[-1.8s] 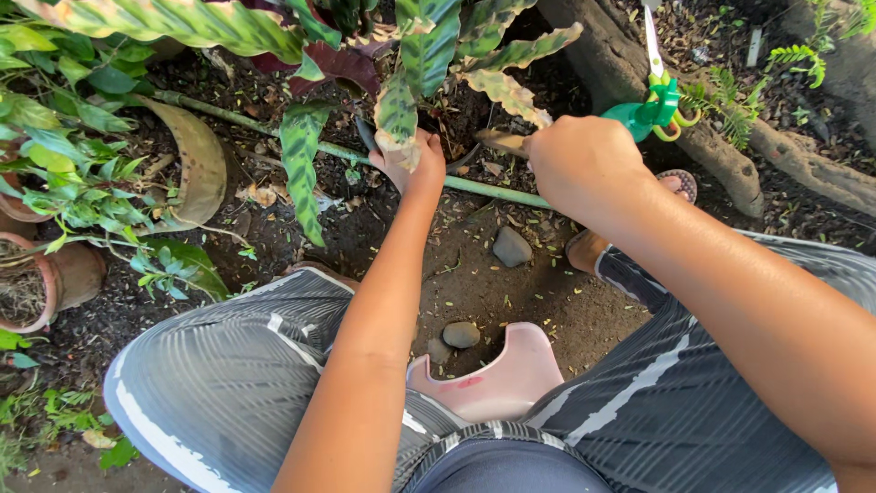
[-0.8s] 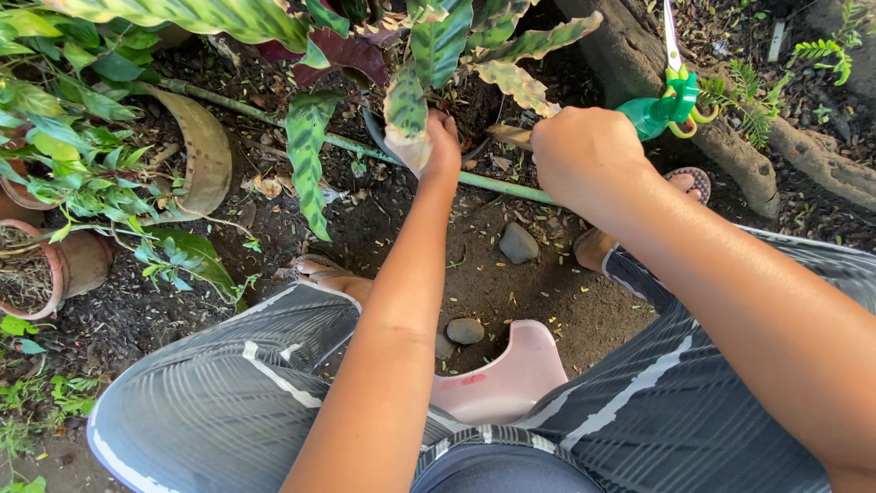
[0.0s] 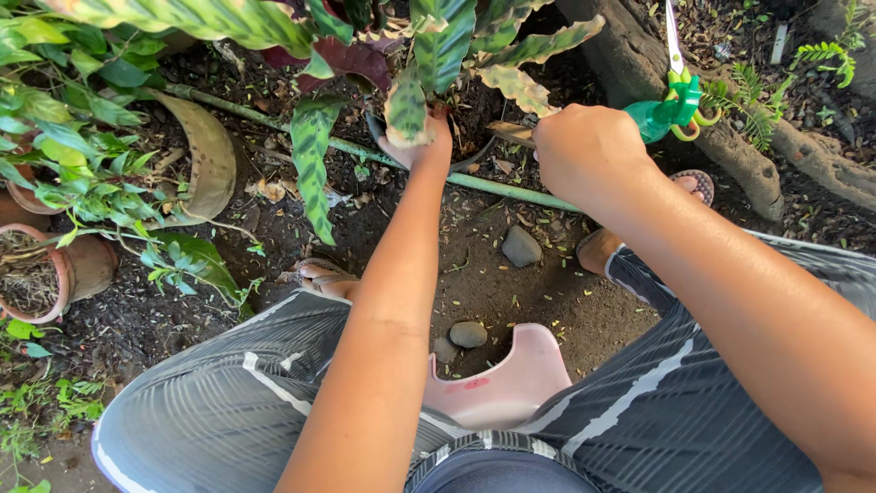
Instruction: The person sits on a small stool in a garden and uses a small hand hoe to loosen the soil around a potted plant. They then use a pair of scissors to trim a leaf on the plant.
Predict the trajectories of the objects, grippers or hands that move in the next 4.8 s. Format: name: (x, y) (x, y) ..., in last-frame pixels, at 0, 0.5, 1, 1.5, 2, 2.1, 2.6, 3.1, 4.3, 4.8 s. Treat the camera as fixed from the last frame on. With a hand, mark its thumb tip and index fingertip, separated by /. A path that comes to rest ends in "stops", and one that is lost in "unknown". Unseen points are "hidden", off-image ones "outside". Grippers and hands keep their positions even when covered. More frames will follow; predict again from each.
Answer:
wooden digging stick: (515, 133) (516, 131) (514, 136) (508, 135) (513, 129) (509, 135) (486, 152) (474, 159) (461, 173) (434, 164)
striped-leaf plant in gray pot: (435, 101) (435, 101) (435, 101) (435, 101) (435, 101) (435, 101) (437, 107) (441, 100) (457, 84) (461, 84)
left hand: (432, 101)/(415, 96) (445, 118)/(431, 118) (409, 191)/(400, 188) (480, 139)/(468, 131) (439, 145)/(431, 142) (427, 190)/(422, 186) (429, 174)/(402, 173) (432, 165)/(426, 168) (447, 155)/(442, 160) (450, 153)/(444, 160)
right hand: (560, 164)/(565, 161) (565, 164)/(569, 162) (545, 161)/(559, 157) (547, 160)/(560, 158) (550, 158)/(562, 154) (544, 159)/(558, 155) (530, 167)/(529, 159) (503, 191)/(498, 179) (483, 194)/(488, 181) (454, 184)/(462, 174)

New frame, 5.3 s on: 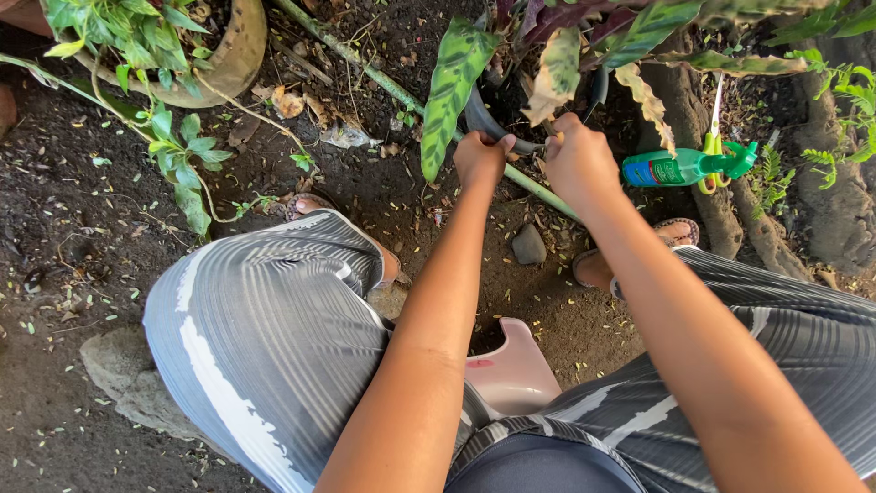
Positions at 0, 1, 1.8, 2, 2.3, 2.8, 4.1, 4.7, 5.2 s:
wooden digging stick: (550, 133) (554, 123) (574, 133) (580, 133) (598, 134) (576, 143) (601, 131) (608, 133) (586, 147)
striped-leaf plant in gray pot: (534, 79) (536, 79) (532, 78) (530, 81) (517, 78) (516, 81) (529, 73) stops
left hand: (513, 138)/(498, 150) (510, 141)/(500, 159) (508, 142)/(497, 159) (505, 143)/(496, 160) (498, 143)/(484, 160) (503, 140)/(488, 159) (507, 144)/(492, 163) stops
right hand: (552, 141)/(558, 130) (580, 136)/(571, 128) (595, 156)/(591, 149) (608, 160)/(605, 153) (626, 159)/(620, 149) (590, 176)/(594, 171) (619, 165)/(621, 157) (645, 138)/(651, 131) (596, 177)/(599, 177)

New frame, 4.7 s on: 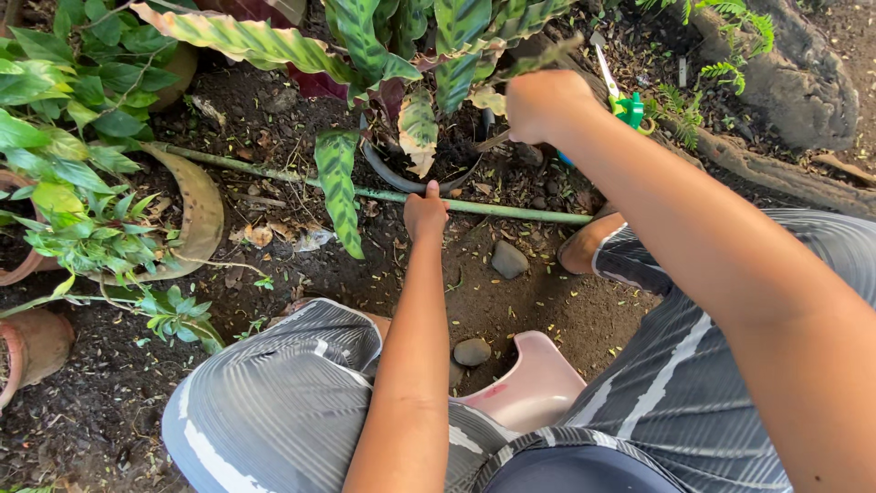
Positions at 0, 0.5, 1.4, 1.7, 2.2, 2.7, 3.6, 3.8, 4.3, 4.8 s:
wooden digging stick: (494, 141) (491, 156) (482, 161) (486, 159) (472, 168) (491, 152) (494, 140) (494, 157) (480, 157) (506, 119)
right hand: (525, 130)/(530, 121) (512, 176)/(516, 174) (506, 179)/(508, 171) (513, 171)/(517, 164) (500, 172)/(501, 164) (519, 157)/(521, 150) (522, 166)/(520, 166) (510, 197)/(508, 181) (496, 177)/(491, 185) (526, 157)/(507, 143)

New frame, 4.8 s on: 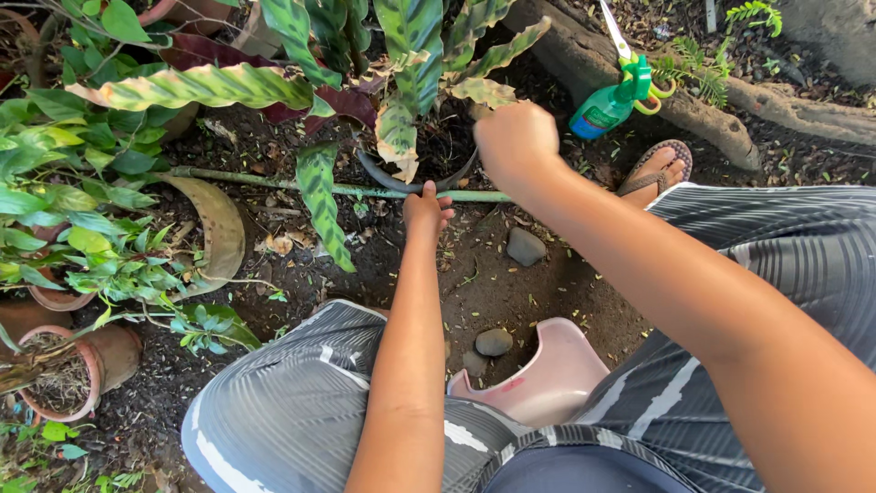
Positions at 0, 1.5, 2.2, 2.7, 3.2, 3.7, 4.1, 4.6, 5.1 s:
wooden digging stick: (480, 112) (484, 144) (502, 146) (495, 79) (505, 31) (552, 125) (536, 19) (545, 45) (552, 100)
striped-leaf plant in gray pot: (418, 118) (412, 126) (416, 125) (422, 128) (412, 118) (436, 123) (427, 125) (428, 130) (437, 113)
left hand: (429, 182)/(431, 195) (430, 185)/(438, 197) (431, 186)/(400, 204) (423, 194)/(388, 196) (385, 181)/(373, 169) (373, 132)/(375, 128) (468, 214)/(460, 209) (455, 193)/(461, 200) (403, 195)/(400, 195)
right hand: (506, 150)/(485, 137) (505, 150)/(503, 158) (532, 168)/(547, 171) (478, 82)/(497, 88) (476, 103)/(493, 103) (494, 183)/(503, 179) (521, 86)/(528, 85) (498, 102)/(518, 98) (501, 146)/(518, 145)

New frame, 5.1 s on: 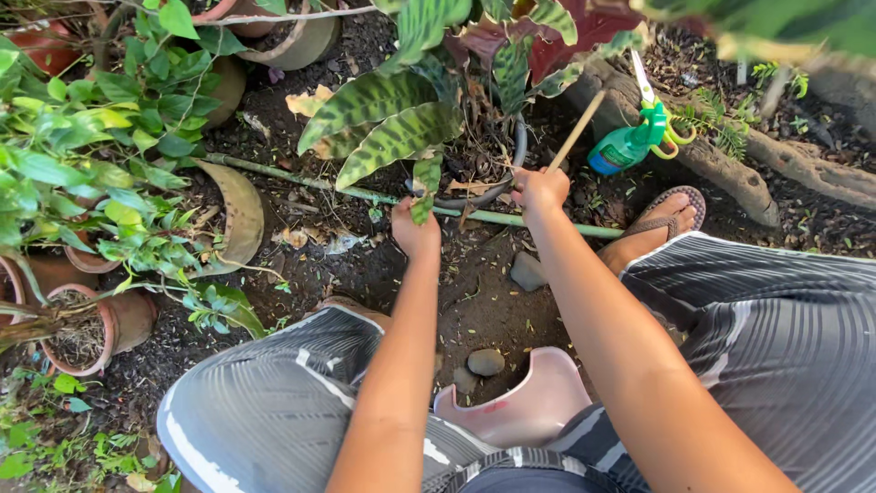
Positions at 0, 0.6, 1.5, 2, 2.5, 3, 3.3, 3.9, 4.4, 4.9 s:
wooden digging stick: (575, 134) (553, 183) (551, 193) (544, 188) (543, 190) (546, 184) (548, 179) (552, 176) stops
dried brown leaf: (472, 186) (469, 207) (465, 239) (468, 214) (456, 208) hidden hidden hidden hidden hidden
left hand: (419, 204)/(416, 203) (461, 189)/(458, 186) (471, 195)/(471, 218) (475, 224)/(469, 236) (464, 230)/(421, 223) (485, 165)/(473, 161) (475, 175)/(480, 178) (481, 191)/(486, 186) (477, 127)/(474, 133) (489, 136)/(492, 141)
right hand: (519, 171)/(537, 172) (561, 239)/(579, 242) (569, 236)/(585, 233) (559, 223)/(577, 209) (564, 221)/(578, 215) (567, 219)/(577, 216) (569, 214)/(577, 208) (572, 210)/(580, 202) stops

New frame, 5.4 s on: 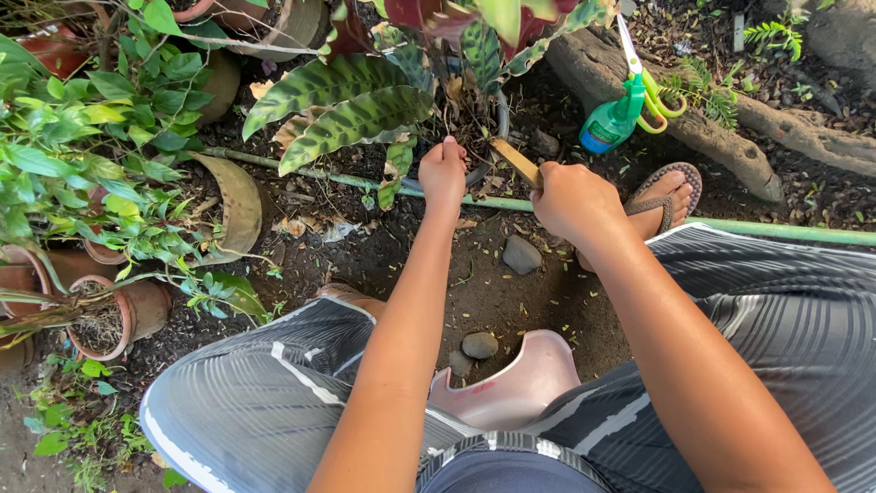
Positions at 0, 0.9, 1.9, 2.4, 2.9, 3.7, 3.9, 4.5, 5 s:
wooden digging stick: (517, 162) (499, 171) (491, 199) (496, 185) (503, 175) (529, 170) (535, 162) (534, 170) (536, 161)
left hand: (449, 138)/(464, 158) (346, 112)/(372, 153) (323, 222)/(317, 227) (457, 168)/(444, 175) (434, 127)/(435, 150) (495, 135)/(483, 146) (476, 146)/(474, 159) (437, 205)/(433, 194) (476, 165)/(480, 158)
right hand: (537, 197)/(548, 190) (521, 203)/(529, 193) (511, 230)/(519, 215) (521, 216)/(523, 207) (531, 219)/(515, 189) (553, 205)/(547, 185) (555, 196)/(550, 178) (556, 202)/(552, 189) (556, 195)/(550, 169)

